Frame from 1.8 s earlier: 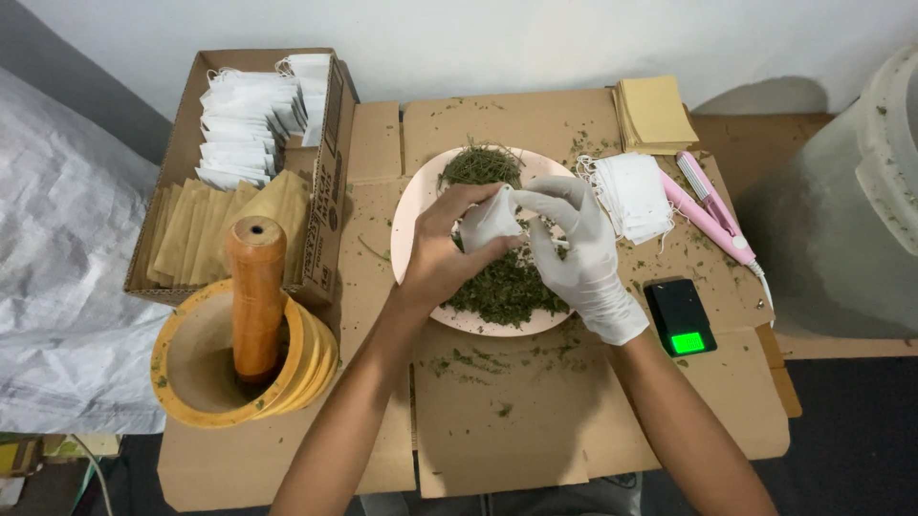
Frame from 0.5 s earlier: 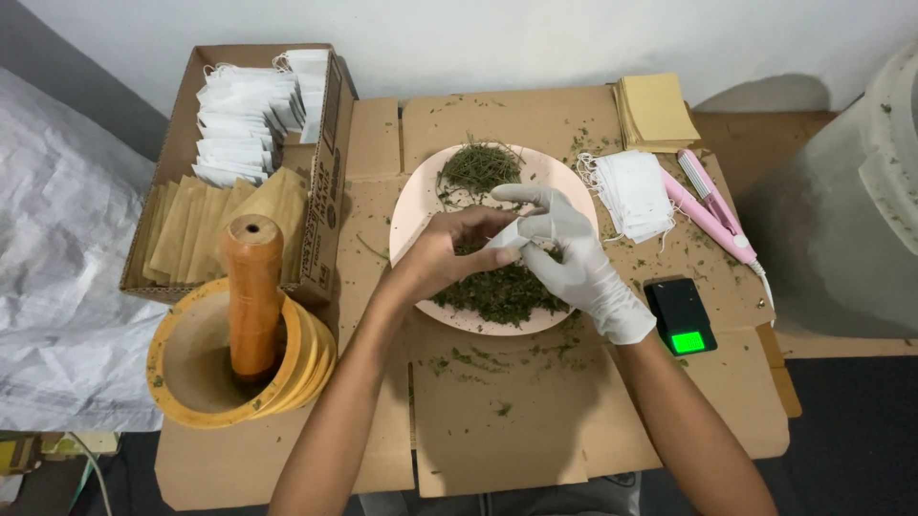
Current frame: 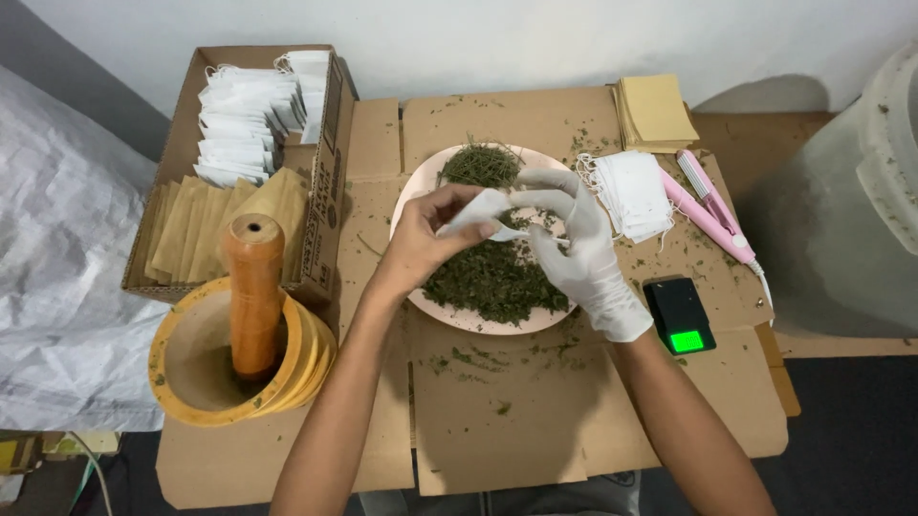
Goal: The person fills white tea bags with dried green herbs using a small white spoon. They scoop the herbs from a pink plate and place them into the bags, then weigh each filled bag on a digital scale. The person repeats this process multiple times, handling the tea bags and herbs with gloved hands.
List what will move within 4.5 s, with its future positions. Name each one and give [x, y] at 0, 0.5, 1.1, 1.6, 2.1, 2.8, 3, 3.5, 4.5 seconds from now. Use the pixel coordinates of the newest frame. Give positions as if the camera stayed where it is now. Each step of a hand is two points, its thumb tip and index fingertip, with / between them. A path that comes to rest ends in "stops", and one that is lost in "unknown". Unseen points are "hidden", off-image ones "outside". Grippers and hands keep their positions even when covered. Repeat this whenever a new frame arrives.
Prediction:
white tea bag: [480, 215] [499, 232] [486, 244] [486, 243] [484, 242] [445, 210] [443, 210] [446, 210] [450, 213]
small white plastic spoon: hidden hidden hidden hidden hidden [524, 236] [528, 211] [513, 239] [562, 215]
left hand: [499, 229]/[494, 193] [513, 238]/[507, 200] [517, 275]/[514, 217] [512, 282]/[502, 216] [504, 268]/[502, 215] [471, 236]/[452, 180] [461, 231]/[449, 179] [461, 239]/[450, 186] [463, 240]/[452, 190]
right hand: [537, 224]/[510, 196] [520, 230]/[500, 209] [501, 243]/[503, 234] [513, 239]/[503, 239] [516, 231]/[503, 233] [530, 240]/[538, 233] [545, 225]/[540, 213] [518, 239]/[518, 234] [559, 197]/[575, 176]

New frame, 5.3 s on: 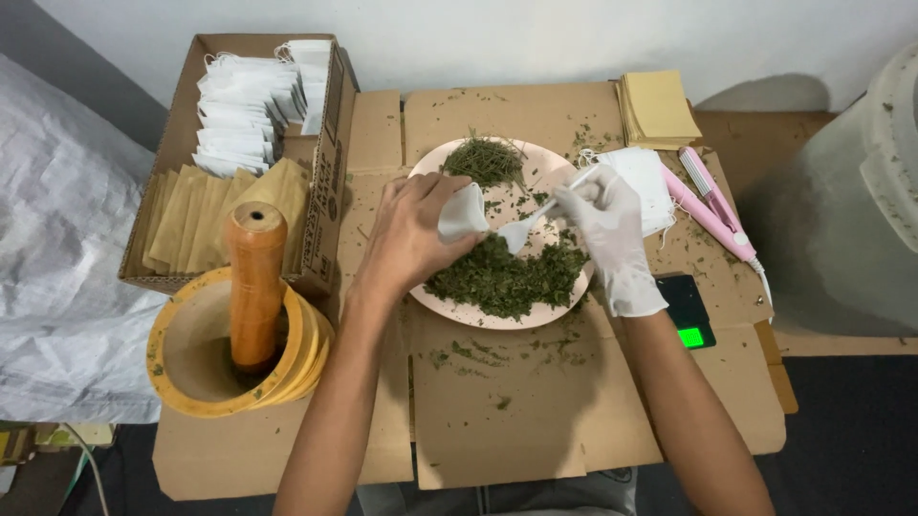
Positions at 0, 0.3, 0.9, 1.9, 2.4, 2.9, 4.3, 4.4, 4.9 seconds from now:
white tea bag: [462, 214] [469, 217] [482, 222] [489, 225] [459, 201] [456, 201] [483, 219] [485, 219] [495, 225]
small white plastic spoon: [545, 209] [570, 193] [575, 185] [541, 219] [550, 196] [568, 205] [587, 186] [585, 186] [555, 204]
left hand: [471, 246]/[464, 186] [477, 246]/[476, 187] [492, 246]/[488, 192] [499, 241]/[501, 197] [466, 222]/[449, 172] [464, 221]/[448, 167] [492, 233]/[488, 186] [493, 235]/[491, 188] [510, 241]/[507, 199]
right hand: [551, 190]/[564, 182] [590, 168]/[599, 167] [600, 157]/[612, 159] [526, 220]/[548, 209] [565, 182]/[577, 181] [587, 176]/[591, 175] [614, 161]/[620, 166] [610, 159]/[616, 166] [572, 184]/[586, 186]

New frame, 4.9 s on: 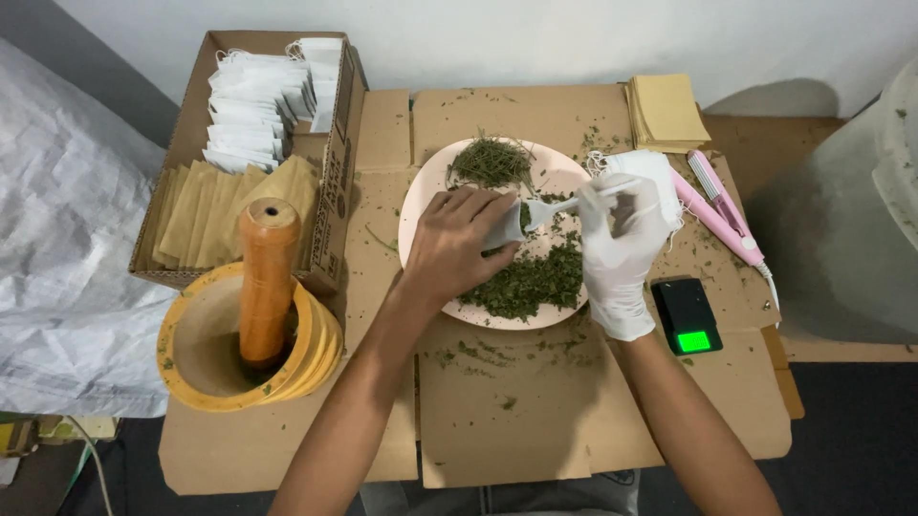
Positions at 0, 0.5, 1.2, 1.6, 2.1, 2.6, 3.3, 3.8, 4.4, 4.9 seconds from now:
white tea bag: [503, 225] [505, 224] [473, 200] [475, 201] [476, 203] [495, 221] [505, 228] [499, 221] [477, 204] [477, 203]
small white plastic spoon: [565, 205] [561, 218] [550, 218] [534, 226] [535, 226] [605, 191] [560, 215] [552, 222] [541, 217] [561, 211]
left hand: [518, 241]/[516, 199] [516, 238]/[516, 197] [487, 213]/[477, 166] [488, 215]/[480, 167] [489, 215]/[482, 169] [509, 234]/[506, 190] [519, 242]/[516, 199] [516, 233]/[509, 192] [489, 215]/[480, 172] [489, 213]/[480, 170]
right hand: [583, 185]/[596, 187] [555, 209]/[569, 207] [553, 190]/[560, 189] [534, 200]/[540, 196] [548, 198]/[550, 198] [635, 165]/[636, 166] [573, 197]/[577, 202] [551, 225]/[564, 226] [549, 195]/[552, 194] [573, 185]/[572, 187]

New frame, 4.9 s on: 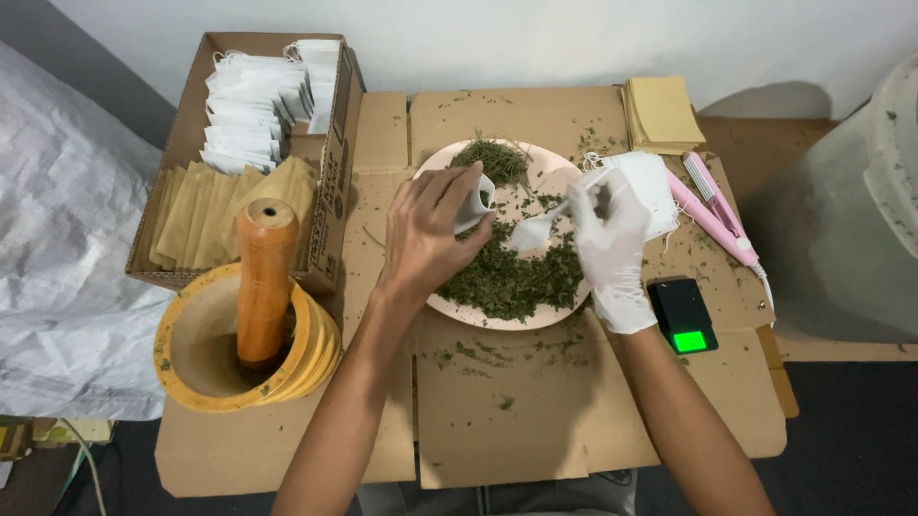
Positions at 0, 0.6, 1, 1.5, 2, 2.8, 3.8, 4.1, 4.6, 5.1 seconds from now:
white tea bag: [476, 204] [481, 208] [497, 219] [505, 222] [494, 223] [477, 197] [491, 181] [511, 196] [519, 203] [523, 198]
small white plastic spoon: [559, 211] [559, 212] [602, 190] [563, 211] [559, 213] [551, 198] [542, 227] [530, 230] stops
left hand: [488, 213]/[479, 171] [498, 220]/[488, 175] [512, 233]/[507, 192] [516, 237]/[514, 197] [497, 210]/[508, 189] [458, 175]/[461, 156] [458, 175]/[461, 162] [480, 192]/[489, 182] [498, 197]/[508, 184] [504, 203]/[508, 182]
right hand: [571, 185]/[570, 187] [577, 179]/[578, 183] [632, 167]/[641, 170] [576, 195]/[588, 200] [570, 197]/[573, 202] [554, 187]/[572, 190] [556, 208]/[563, 198] [526, 209]/[527, 193] [533, 212]/[544, 203] [542, 207]/[544, 197]

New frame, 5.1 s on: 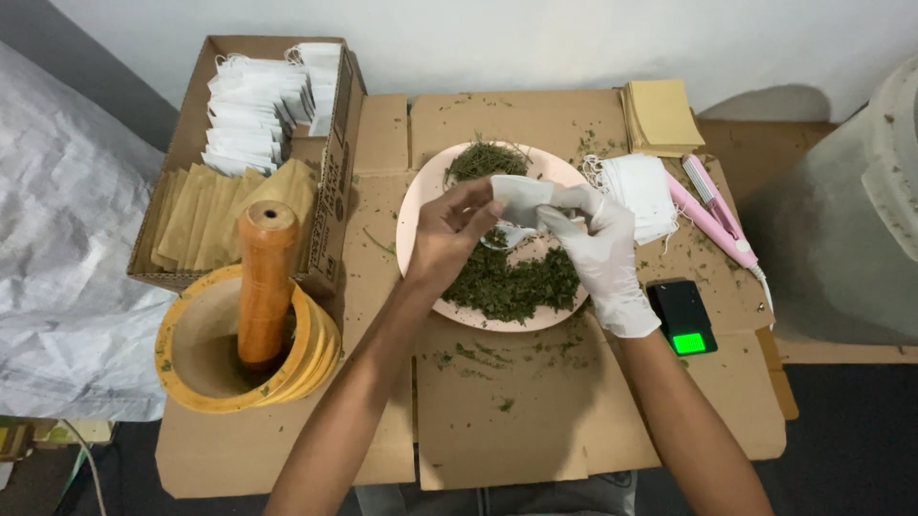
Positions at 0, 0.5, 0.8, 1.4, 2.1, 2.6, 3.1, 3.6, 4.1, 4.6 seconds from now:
white tea bag: [522, 201] [514, 220] [513, 232] [511, 238] [527, 217] [529, 215] [545, 208] [690, 273] [704, 296] [704, 296]
left hand: [504, 205]/[507, 185] [512, 202]/[522, 209] [516, 209]/[518, 220] [512, 214]/[515, 225] [517, 221]/[524, 212] [526, 237]/[528, 214] [518, 220]/[522, 227] [662, 270]/[652, 276] [686, 277]/[679, 279] [684, 274]/[678, 276]
right hand: [541, 210]/[543, 200] [525, 221]/[534, 206] [524, 225]/[535, 210] [528, 223]/[536, 210] [554, 203]/[556, 195] [543, 206]/[556, 189] [561, 197]/[573, 186] [724, 277]/[751, 258] [759, 300]/[774, 291] [764, 304]/[775, 293]

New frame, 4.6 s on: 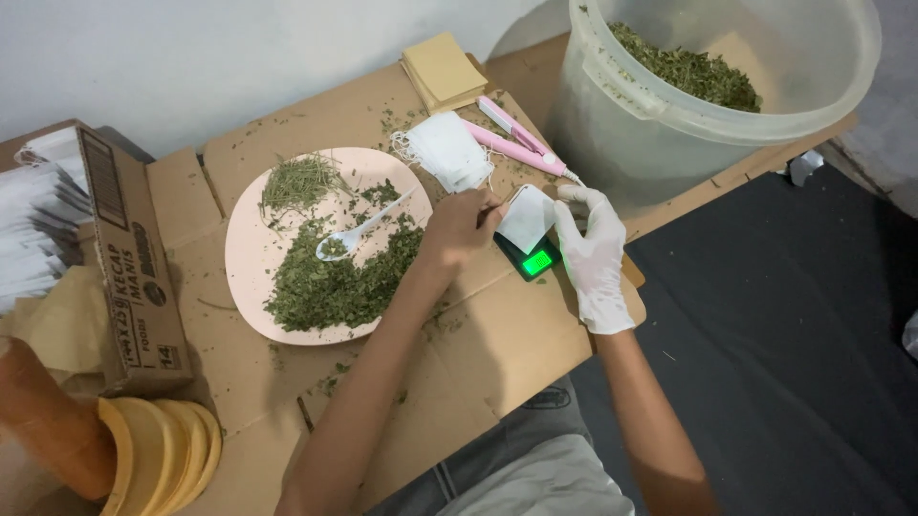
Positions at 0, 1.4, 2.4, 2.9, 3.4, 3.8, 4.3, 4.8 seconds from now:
white tea bag: [526, 218] [505, 209] [220, 259] [275, 267] [270, 256] [257, 227] [258, 230] [269, 233]
small white plastic spoon: [367, 225] [367, 225] [358, 212] [339, 191] [342, 199] [337, 198] [333, 209] [334, 215]
left hand: [500, 207]/[501, 210] [481, 208]/[467, 164] [189, 234]/[211, 251] [262, 263]/[269, 255] [264, 263]/[260, 245] [235, 252]/[247, 258] [223, 244]/[245, 247] [233, 244]/[249, 237]
right hand: [557, 206]/[562, 193] [513, 204]/[522, 162] [364, 207]/[355, 201] [347, 177]/[336, 176] [346, 188]/[332, 192] [336, 198]/[327, 200] [329, 210]/[320, 212] [330, 217]/[321, 216]

